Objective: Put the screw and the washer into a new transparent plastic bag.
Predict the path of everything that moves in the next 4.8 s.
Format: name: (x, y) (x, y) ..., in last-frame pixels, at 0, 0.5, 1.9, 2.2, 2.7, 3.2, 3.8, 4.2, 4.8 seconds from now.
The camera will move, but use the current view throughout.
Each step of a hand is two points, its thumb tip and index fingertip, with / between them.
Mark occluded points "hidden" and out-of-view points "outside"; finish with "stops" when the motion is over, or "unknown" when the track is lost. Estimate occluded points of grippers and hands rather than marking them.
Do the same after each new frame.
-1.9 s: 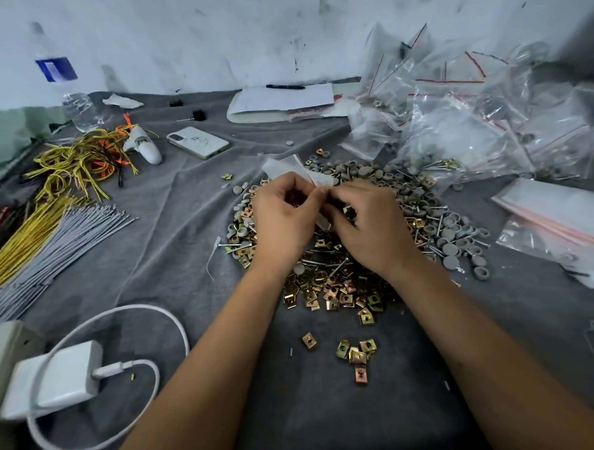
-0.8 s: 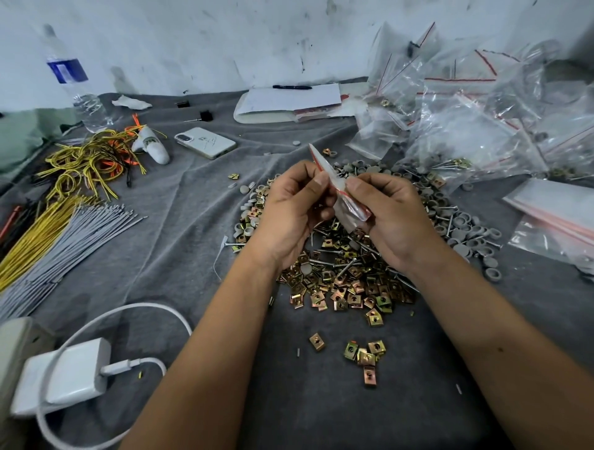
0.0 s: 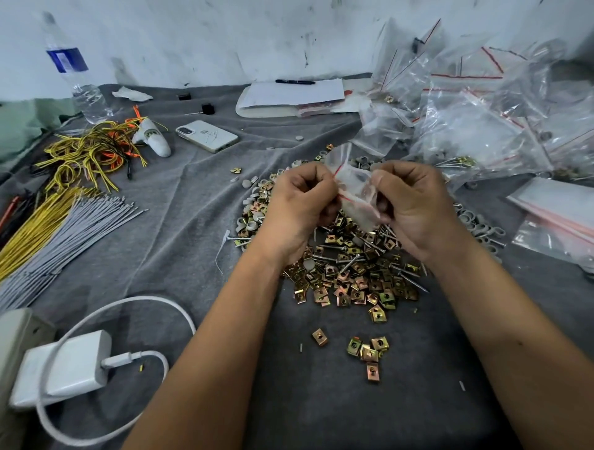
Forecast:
small clear zip bag with red seal: (354, 187) (353, 164) (322, 193) (330, 181) (327, 196) (325, 196) (327, 195) stops
left hand: (334, 187)/(329, 195) (318, 179)/(310, 178) (306, 174)/(303, 182) (320, 177)/(314, 181) (308, 184)/(307, 188) (311, 184)/(308, 188) (312, 185)/(310, 189) (319, 188)/(319, 191) (315, 185)/(314, 189)
right hand: (368, 179)/(370, 194) (383, 170)/(380, 182) (341, 199)/(341, 199) (338, 205)/(333, 191) (351, 205)/(357, 198) (332, 257)/(341, 251) (340, 223)/(347, 229) (351, 197)/(351, 194) (364, 183)/(366, 170)

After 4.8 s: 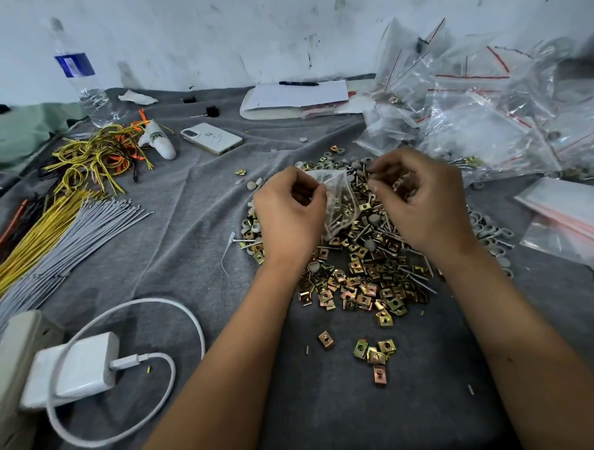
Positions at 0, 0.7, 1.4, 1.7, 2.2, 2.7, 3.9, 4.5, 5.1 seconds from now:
small clear zip bag with red seal: (336, 198) (332, 197) (330, 194) (313, 188) (314, 188) (334, 186) (312, 185) (319, 188) (327, 190)
left hand: (320, 186)/(320, 191) (315, 184)/(314, 189) (310, 183)/(311, 187) (289, 175)/(289, 180) (291, 177)/(290, 182) (324, 186)/(322, 190) (286, 173)/(285, 177) (300, 178)/(300, 181) (305, 179)/(304, 182)
right hand: (369, 184)/(371, 171) (359, 208)/(357, 201) (360, 187)/(365, 179) (333, 235)/(335, 226) (327, 243)/(330, 232) (345, 215)/(337, 196) (325, 238)/(338, 234) (342, 201)/(348, 188) (369, 172)/(377, 172)

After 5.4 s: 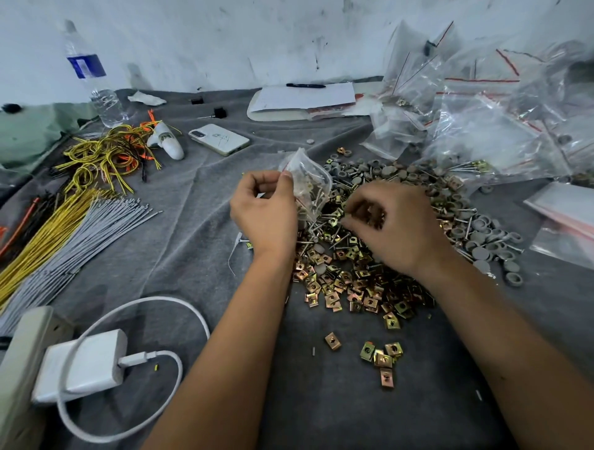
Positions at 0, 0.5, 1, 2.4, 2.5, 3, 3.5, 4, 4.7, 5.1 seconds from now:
small clear zip bag with red seal: (310, 184) (310, 185) (332, 192) (324, 184) (333, 188) (337, 196) stops
left hand: (285, 175)/(283, 180) (285, 177)/(283, 181) (312, 179)/(310, 184) (314, 180)/(311, 186) (323, 182)/(319, 187) stops
right hand: (341, 221)/(345, 207) (329, 248)/(326, 240) (357, 192)/(359, 179) (333, 215)/(335, 207) (341, 211)/(344, 202) (364, 203)/(365, 195) (372, 265)/(370, 252) (358, 222)/(364, 218) (365, 189)/(364, 180) (359, 230)/(370, 224)

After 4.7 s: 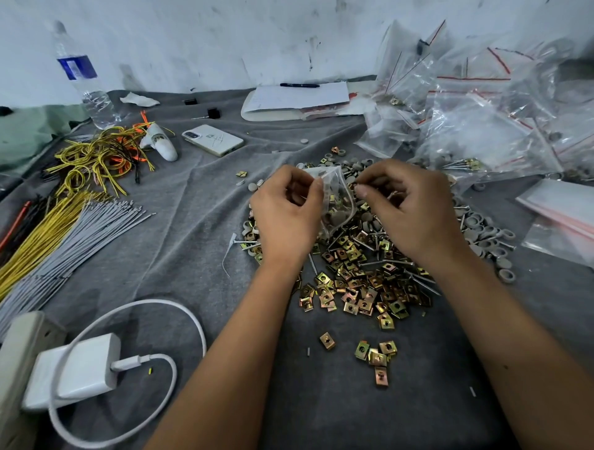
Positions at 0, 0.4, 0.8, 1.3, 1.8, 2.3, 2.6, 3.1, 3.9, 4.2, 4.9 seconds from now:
small clear zip bag with red seal: (334, 198) (332, 197) (334, 199) (334, 197) (335, 200) (334, 199) (334, 198) (334, 199) (306, 165) (279, 140) (238, 229)
left hand: (318, 180)/(316, 187) (315, 180)/(314, 187) (317, 179)/(314, 187) (321, 179)/(319, 190) (318, 179)/(317, 190) (316, 178)/(314, 190) (316, 179)/(315, 190) (318, 178)/(316, 190) (277, 142)/(283, 156) (254, 106)/(258, 118) (298, 213)/(300, 224)
right hand: (358, 188)/(357, 179) (353, 230)/(364, 223) (361, 197)/(364, 190) (350, 205)/(356, 193) (367, 187)/(373, 181) (361, 222)/(357, 207) (368, 215)/(360, 195) (352, 198)/(351, 190) (358, 190)/(360, 202) (340, 231)/(338, 220) (348, 218)/(345, 208)

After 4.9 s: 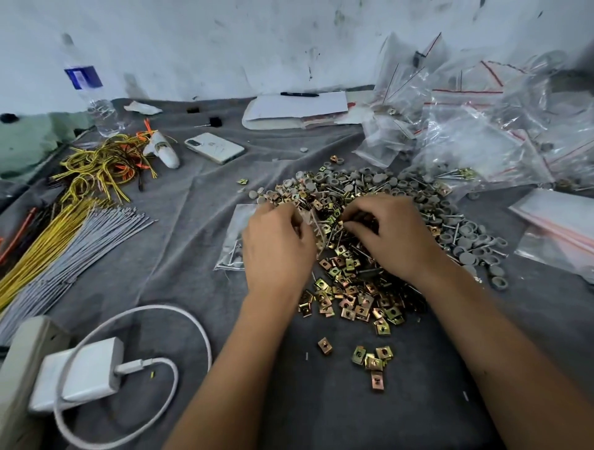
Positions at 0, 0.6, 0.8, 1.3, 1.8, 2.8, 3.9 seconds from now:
small clear zip bag with red seal: (239, 237) (245, 236) (242, 236) (282, 214) (210, 211) (264, 227) (293, 217)
left hand: (297, 221)/(299, 231) (308, 218)/(302, 234) (309, 214)/(302, 230) (267, 202)/(267, 216) (196, 189)/(202, 202) (318, 217)/(314, 227) (274, 201)/(279, 210)
right hand: (346, 226)/(343, 216) (326, 236)/(321, 222) (325, 234)/(322, 222) (332, 227)/(339, 220) (320, 273)/(320, 270) (335, 221)/(327, 206) (329, 247)/(333, 223)

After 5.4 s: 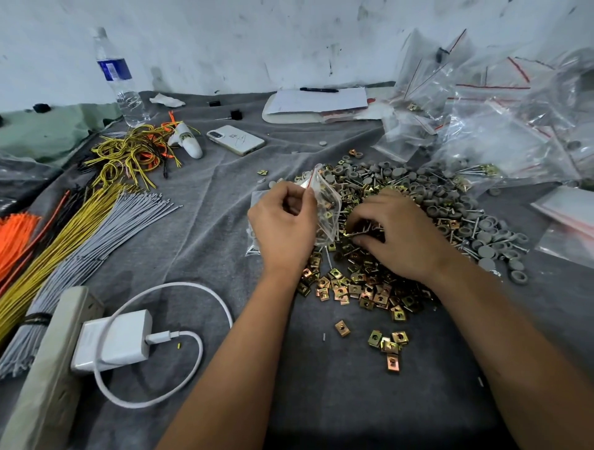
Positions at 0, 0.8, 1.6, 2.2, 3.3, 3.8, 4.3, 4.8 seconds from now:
small clear zip bag with red seal: (320, 208) (323, 207) (310, 204) (275, 215) (286, 194) (277, 193) stops
left hand: (307, 191)/(312, 200) (311, 192)/(315, 201) (293, 188)/(299, 197) (326, 197)/(327, 208) (265, 182)/(271, 191) (255, 182)/(262, 189) stops
right hand: (350, 241)/(345, 225) (348, 220)/(342, 202) (329, 257)/(341, 246) (343, 221)/(344, 210) (333, 224)/(337, 223) (334, 224)/(351, 244) (335, 216)/(354, 242) (327, 236)/(320, 233)

